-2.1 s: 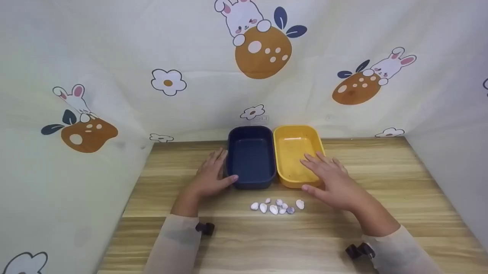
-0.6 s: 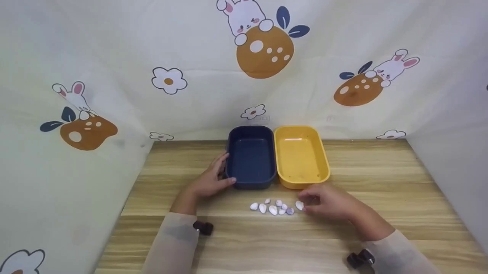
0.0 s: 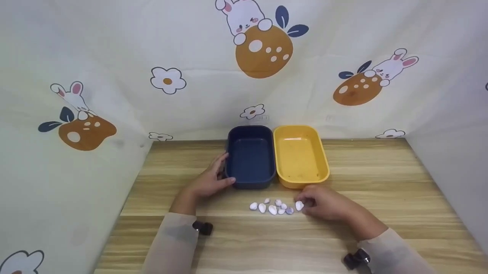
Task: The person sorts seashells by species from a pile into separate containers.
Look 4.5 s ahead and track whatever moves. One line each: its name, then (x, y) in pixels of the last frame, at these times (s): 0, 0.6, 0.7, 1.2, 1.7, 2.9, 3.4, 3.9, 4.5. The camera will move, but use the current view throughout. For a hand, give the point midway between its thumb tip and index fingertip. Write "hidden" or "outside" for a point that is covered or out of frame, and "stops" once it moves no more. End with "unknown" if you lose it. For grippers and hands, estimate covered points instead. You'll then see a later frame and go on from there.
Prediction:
large white oval seashell: (299, 205) (300, 208) (299, 209) (295, 189) (278, 172) (259, 163) (241, 177) stops
right hand: (297, 209) (296, 213) (295, 214) (292, 194) (275, 176) (256, 167) (256, 165) (263, 178) (284, 190)

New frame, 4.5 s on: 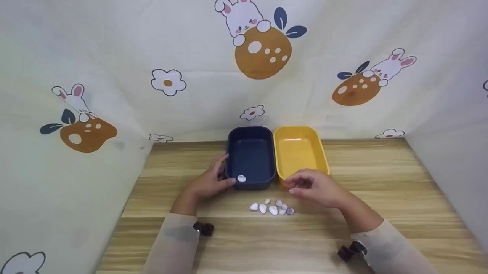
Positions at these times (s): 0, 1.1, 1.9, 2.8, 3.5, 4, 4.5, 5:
purple-gray round seashell: (290, 211) (290, 211) (290, 211) (295, 199) (307, 171) (304, 163) (299, 177) hidden
right hand: (285, 190) (288, 212) (289, 215) (292, 204) (303, 175) (300, 166) (301, 166) (294, 172)

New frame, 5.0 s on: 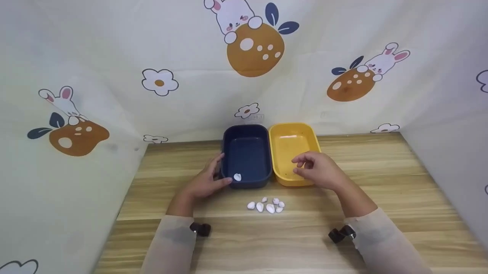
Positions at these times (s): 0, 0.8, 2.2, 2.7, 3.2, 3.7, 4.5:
small white seashell: (279, 209) (279, 209) (279, 210) (279, 211) (280, 203) (294, 181) (306, 163)
right hand: (290, 170) (278, 196) (278, 213) (278, 215) (278, 208) (291, 186) (302, 166)

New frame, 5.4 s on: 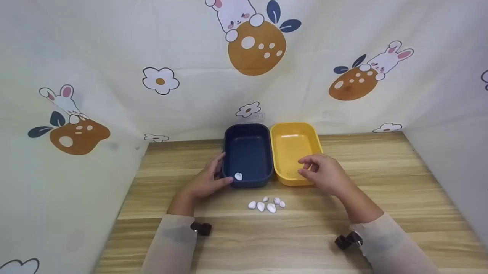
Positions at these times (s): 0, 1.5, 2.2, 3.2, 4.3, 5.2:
small white round seashell: (282, 204) (282, 204) (282, 204) (283, 199) (297, 164) hidden
right hand: (297, 170) (278, 207) (280, 209) (281, 204) (295, 168) (285, 177)

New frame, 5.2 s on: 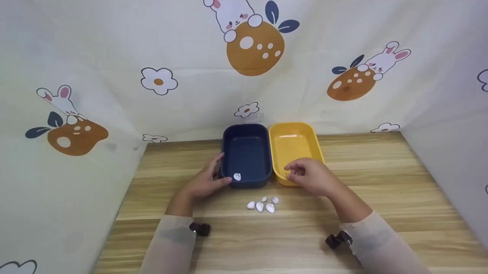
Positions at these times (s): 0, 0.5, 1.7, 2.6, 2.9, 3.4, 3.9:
pinkish-white round seashell: (275, 200) (275, 200) (276, 202) (282, 193) (291, 180) (302, 167) (304, 164)
right hand: (283, 177) (274, 194) (273, 207) (281, 199) (290, 186) (299, 172) (300, 168)

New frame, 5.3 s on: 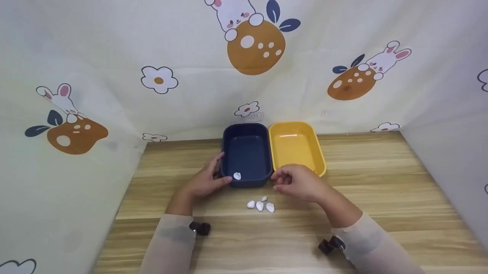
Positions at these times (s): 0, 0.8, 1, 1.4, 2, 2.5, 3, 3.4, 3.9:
large white oval seashell: (270, 207) (270, 207) (270, 206) (271, 207) (269, 206) (267, 200) (263, 178) (255, 170) (252, 164)
right hand: (271, 188) (267, 207) (268, 208) (269, 212) (268, 211) (266, 206) (260, 184) (251, 176) (249, 170)

